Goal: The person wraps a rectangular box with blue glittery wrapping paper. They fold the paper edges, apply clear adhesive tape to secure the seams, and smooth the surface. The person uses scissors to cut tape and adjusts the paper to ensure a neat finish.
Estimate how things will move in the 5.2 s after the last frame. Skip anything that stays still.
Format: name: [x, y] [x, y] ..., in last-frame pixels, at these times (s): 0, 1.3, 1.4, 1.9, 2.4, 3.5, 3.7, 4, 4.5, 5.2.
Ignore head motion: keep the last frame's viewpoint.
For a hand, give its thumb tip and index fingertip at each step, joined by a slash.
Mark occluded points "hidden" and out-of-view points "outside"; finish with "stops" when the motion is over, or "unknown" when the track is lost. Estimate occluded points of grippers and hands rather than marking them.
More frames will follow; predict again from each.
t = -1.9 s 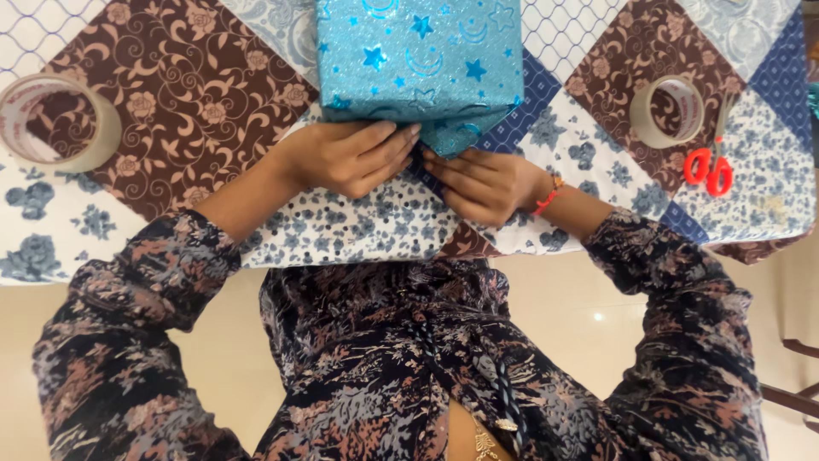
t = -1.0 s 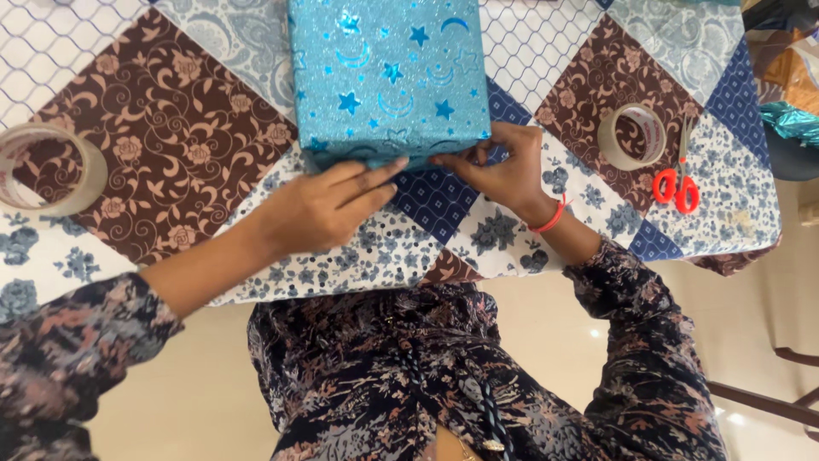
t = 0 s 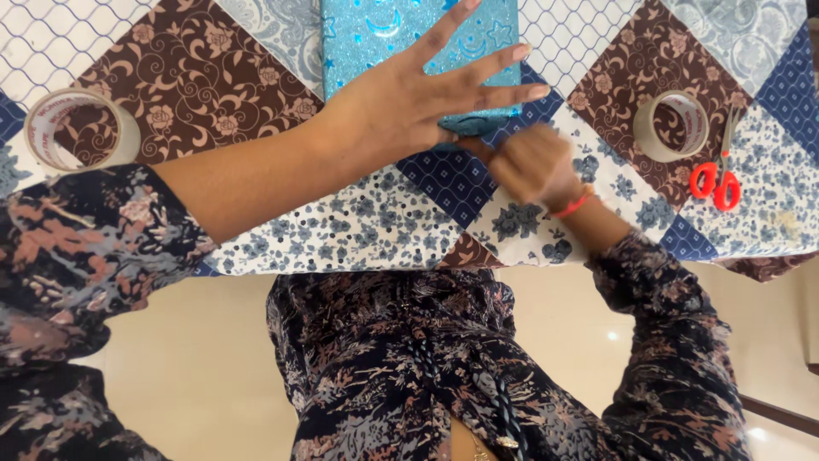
box in blue glittery wrapping paper: [420, 45] [413, 12] [418, 9] [411, 11] [412, 11] [399, 5] [393, 5] [397, 6] [419, 8] [411, 19]
left hand: [381, 92]/[398, 120] [412, 112]/[413, 114] [404, 108]/[404, 116] [413, 89]/[417, 106] [411, 93]/[405, 114] [404, 141]/[453, 139] [400, 144]/[443, 143] [404, 147]/[420, 146] [428, 140]/[419, 143] [390, 155]/[378, 164]
right hand: [464, 148]/[506, 166] [413, 246]/[399, 189] [422, 244]/[419, 188] [452, 217]/[457, 166] [470, 173]/[488, 173] [746, 200]/[752, 196] [735, 184]/[742, 177] [687, 149]/[689, 143] [505, 171]/[564, 70] [488, 142]/[576, 71]

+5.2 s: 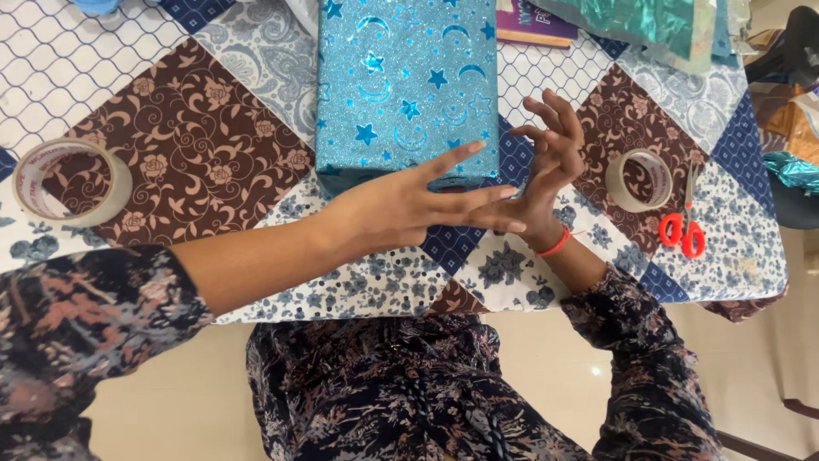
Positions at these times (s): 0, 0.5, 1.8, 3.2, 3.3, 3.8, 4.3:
box in blue glittery wrapping paper: [407, 85] [413, 88] [408, 94] [402, 92] [403, 90] [405, 96] [404, 103]
left hand: [385, 200]/[375, 208] [365, 196]/[353, 190] [359, 200]/[330, 123] [352, 202]/[344, 137] [349, 203]/[354, 167] [350, 195]/[329, 120] [337, 170]/[361, 178]
right hand: [475, 189]/[550, 131] [445, 190]/[452, 207] [455, 207]/[456, 223] [428, 187]/[415, 194] [432, 194]/[416, 190] [436, 204]/[426, 178] [456, 195]/[446, 211]

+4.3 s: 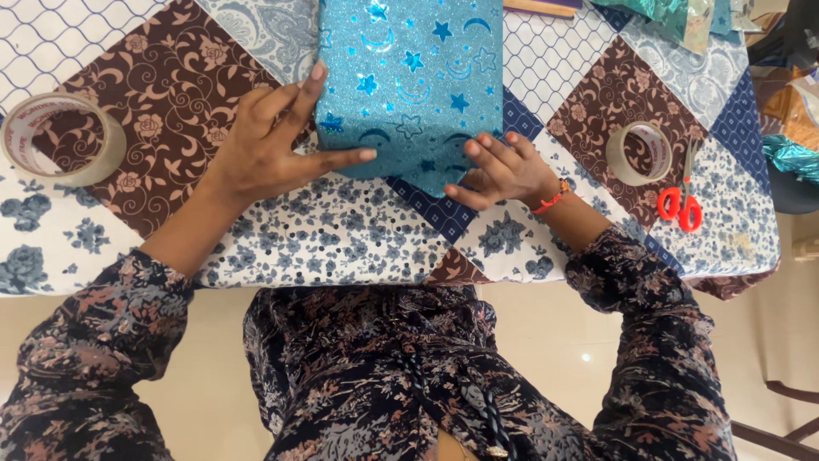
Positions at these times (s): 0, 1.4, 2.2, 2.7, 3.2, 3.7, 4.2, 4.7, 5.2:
box in blue glittery wrapping paper: [409, 69] [386, 70] stops
large roll of clear tape: [64, 140] [46, 131] [223, 147] [301, 194] [294, 197] [269, 200] [274, 216] [279, 221] [285, 225]
left hand: [338, 142]/[363, 148] [116, 155]/[71, 142] [251, 214]/[239, 207] [296, 246]/[301, 240] [321, 250]/[232, 149] [311, 252]/[262, 160] [337, 250]/[275, 173] [340, 260]/[285, 186] [351, 260]/[298, 195]
right hand: [458, 171]/[449, 187] [515, 254]/[573, 220] [347, 321]/[342, 223] [360, 225]/[331, 173] [343, 246]/[327, 221] [346, 226]/[318, 203] [351, 227]/[315, 218] [355, 231]/[320, 219] [359, 232]/[327, 221]

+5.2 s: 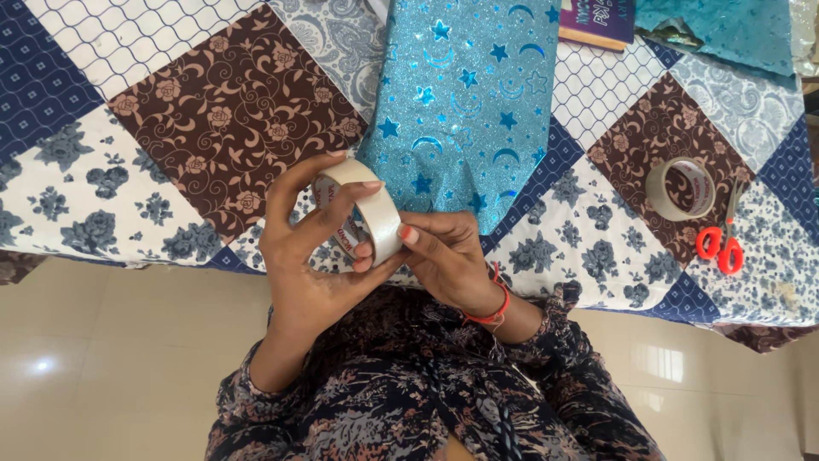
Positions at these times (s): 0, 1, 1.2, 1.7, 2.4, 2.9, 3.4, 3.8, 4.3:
large roll of clear tape: [358, 213] [381, 234] [382, 232] [397, 255] [422, 301] [435, 326] [431, 329] [438, 316] [446, 297]
left hand: [404, 254]/[372, 188] [420, 292]/[395, 193] [422, 290]/[397, 189] [439, 304]/[395, 177] [444, 356]/[437, 250] [450, 390]/[479, 236] [443, 398]/[450, 224] [452, 390]/[426, 201] [472, 346]/[460, 250]
right hand: [413, 231]/[385, 218] [420, 242]/[413, 234] [417, 237]/[426, 225] [442, 198]/[445, 194] [468, 181]/[468, 185] [497, 214]/[495, 214] [560, 220]/[527, 222] [489, 281]/[495, 254] [478, 263]/[493, 241]

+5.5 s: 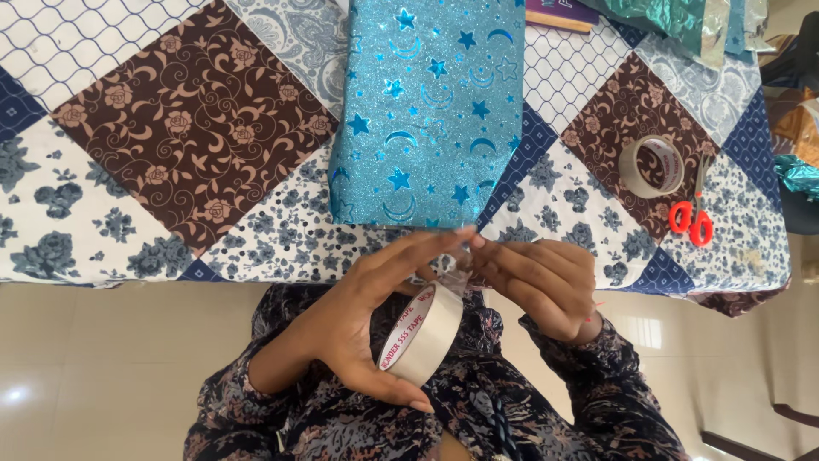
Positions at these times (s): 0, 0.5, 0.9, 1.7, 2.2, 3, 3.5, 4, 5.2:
large roll of clear tape: [421, 334] [425, 334] [421, 336] [435, 323] [477, 213] [435, 143] [437, 149] [439, 156] [449, 162]
orange-handled scissors: [695, 209] [695, 209] [695, 209] [695, 209] [695, 209] [721, 228] [739, 216] [589, 183] [601, 191]
left hand: [425, 399]/[450, 240] [422, 403]/[471, 256] [419, 411]/[473, 251] [418, 391]/[477, 238] [429, 313]/[432, 113] [408, 236]/[481, 24] [403, 235]/[510, 24] [413, 236]/[530, 34] [416, 242]/[539, 34]
right hand: [478, 267]/[501, 271] [485, 264]/[513, 279] [482, 268]/[507, 274] [487, 262]/[513, 277] [704, 219]/[716, 222] [710, 237]/[727, 239] [748, 246]/[716, 208] [586, 221]/[567, 180] [589, 228]/[575, 192]

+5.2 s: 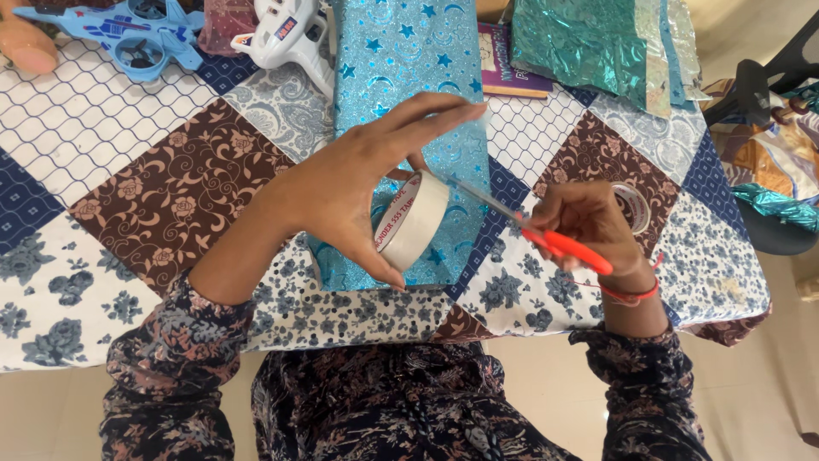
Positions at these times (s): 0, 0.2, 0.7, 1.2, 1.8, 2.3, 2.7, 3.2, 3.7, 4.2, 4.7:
large roll of clear tape: [411, 222] [403, 225] [425, 306] [478, 313] [502, 322] [509, 336] [489, 345] [231, 218] [202, 193] stops
orange-handled scissors: [532, 230] [560, 263] [571, 211] [547, 222] [544, 230] stops
piece of clear tape: [473, 131] [468, 117] [452, 192] [481, 207] [503, 232] [519, 233] [529, 219] [524, 209] [527, 210] [538, 206] [560, 228]
left hand: [402, 289]/[477, 114] [393, 293]/[462, 104] [412, 377]/[440, 181] [472, 386]/[465, 190] [501, 397]/[492, 200] [503, 417]/[515, 227] [450, 447]/[470, 274] [225, 231]/[165, 193] unknown
right hand: [557, 260]/[541, 229] [585, 293]/[571, 252] [574, 223]/[578, 215] [540, 221]/[551, 223] [511, 231]/[533, 228] [519, 230]/[557, 244] [553, 217]/[591, 244] [544, 214]/[572, 230] [544, 212]/[559, 217] [559, 218]/[572, 211] [573, 233]/[587, 225]

